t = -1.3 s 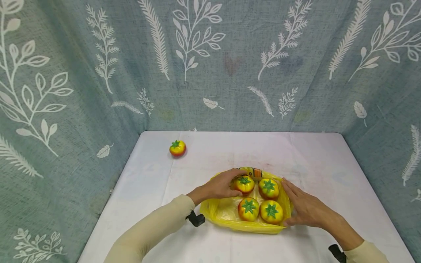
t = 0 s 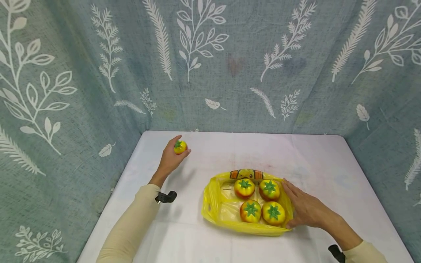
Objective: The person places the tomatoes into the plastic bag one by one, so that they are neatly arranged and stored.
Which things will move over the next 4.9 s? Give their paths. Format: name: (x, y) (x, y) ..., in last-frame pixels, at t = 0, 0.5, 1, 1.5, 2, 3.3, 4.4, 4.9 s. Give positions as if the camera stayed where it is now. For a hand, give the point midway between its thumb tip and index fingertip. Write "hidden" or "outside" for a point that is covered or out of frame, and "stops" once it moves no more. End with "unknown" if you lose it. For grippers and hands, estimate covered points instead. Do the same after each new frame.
yellow-red tomato with green top: (180, 148) (179, 148) (179, 148) (179, 147) (180, 147) (184, 148) (201, 147) (205, 147)
left hand: (178, 142) (170, 145) (170, 145) (170, 145) (173, 147) (176, 147) (195, 146) (198, 146)

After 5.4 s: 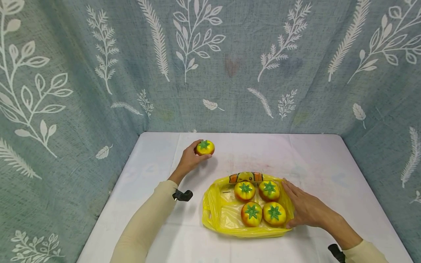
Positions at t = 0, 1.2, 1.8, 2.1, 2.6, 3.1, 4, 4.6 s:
yellow-red tomato with green top: (205, 148) (214, 153) (220, 160) (222, 165) (227, 173) (229, 179) (232, 193) (229, 203)
left hand: (199, 147) (209, 152) (214, 160) (217, 165) (221, 173) (223, 180) (225, 193) (224, 202)

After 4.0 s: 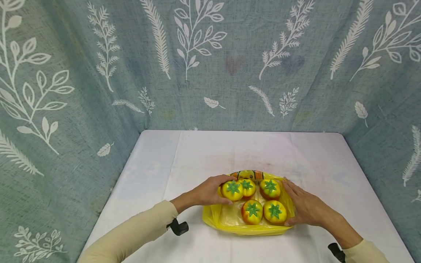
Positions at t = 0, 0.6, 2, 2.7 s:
yellow-red tomato with green top: (232, 191) (230, 201) stops
left hand: (226, 191) (225, 200) (221, 199) (221, 197)

